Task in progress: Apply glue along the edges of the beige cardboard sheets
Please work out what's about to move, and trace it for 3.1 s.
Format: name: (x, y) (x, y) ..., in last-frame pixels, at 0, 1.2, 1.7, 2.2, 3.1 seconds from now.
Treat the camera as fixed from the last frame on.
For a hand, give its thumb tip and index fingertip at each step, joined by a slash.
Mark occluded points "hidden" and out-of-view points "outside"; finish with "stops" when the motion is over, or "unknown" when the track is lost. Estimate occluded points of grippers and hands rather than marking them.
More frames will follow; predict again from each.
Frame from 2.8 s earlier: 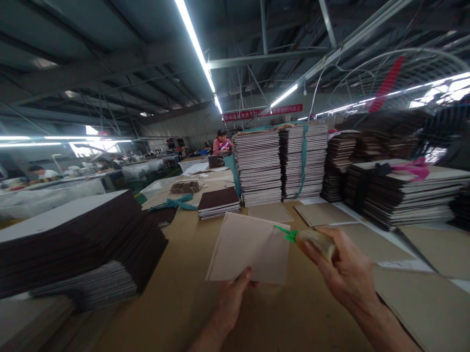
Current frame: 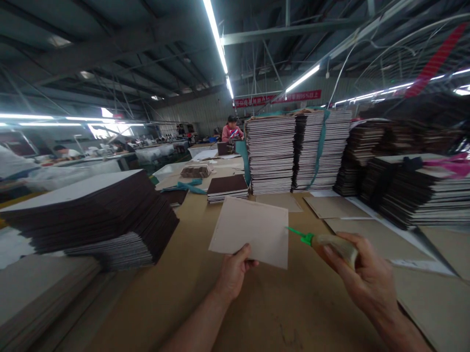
glue bottle with green nozzle: (333, 248) (330, 263) (331, 267) (328, 261) (329, 280)
right hand: (328, 248)/(336, 240) (324, 261)/(329, 250) (326, 272)/(329, 258) (322, 265)/(328, 252) (324, 286)/(326, 272)

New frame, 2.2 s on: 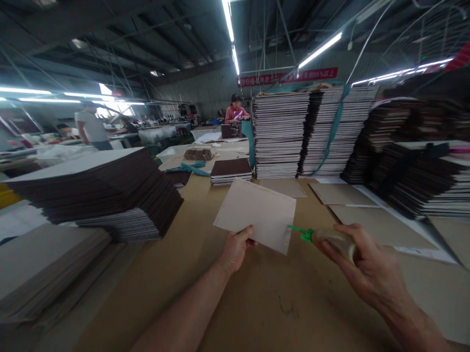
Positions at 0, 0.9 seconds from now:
glue bottle with green nozzle: (333, 242) (331, 260)
right hand: (327, 246)/(332, 235) (325, 265)/(328, 252)

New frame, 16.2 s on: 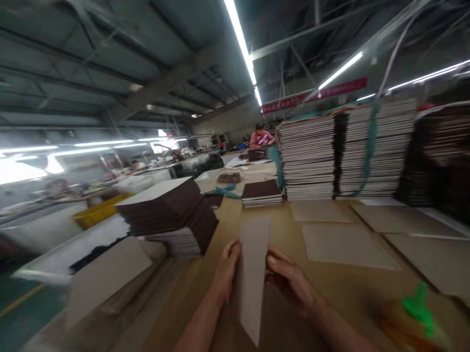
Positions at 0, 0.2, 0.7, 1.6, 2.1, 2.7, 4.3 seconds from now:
small bunch of beige cardboard sheets: (253, 276) (250, 280) (252, 284) (252, 285) (254, 278) (258, 281) (259, 285)
left hand: (239, 243)/(240, 240) (242, 248)/(244, 243) (246, 252)/(250, 246) stops
right hand: (261, 261)/(250, 252) (267, 264)/(256, 255) (266, 264)/(261, 257) (265, 259)/(263, 250) (269, 263)/(265, 270) (260, 260)/(254, 261) (267, 265)/(269, 281)

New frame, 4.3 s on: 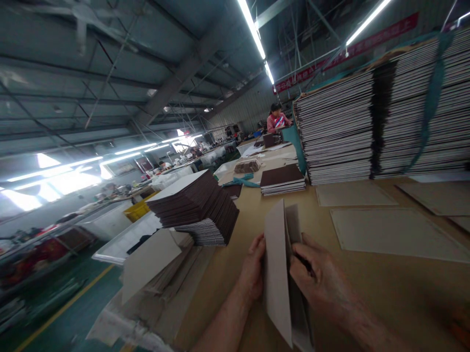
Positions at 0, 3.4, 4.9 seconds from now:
left hand: (266, 240)/(269, 232) (277, 323)/(274, 293) unknown
right hand: (292, 255)/(296, 272) (291, 255)/(296, 259) (279, 279)/(278, 280)

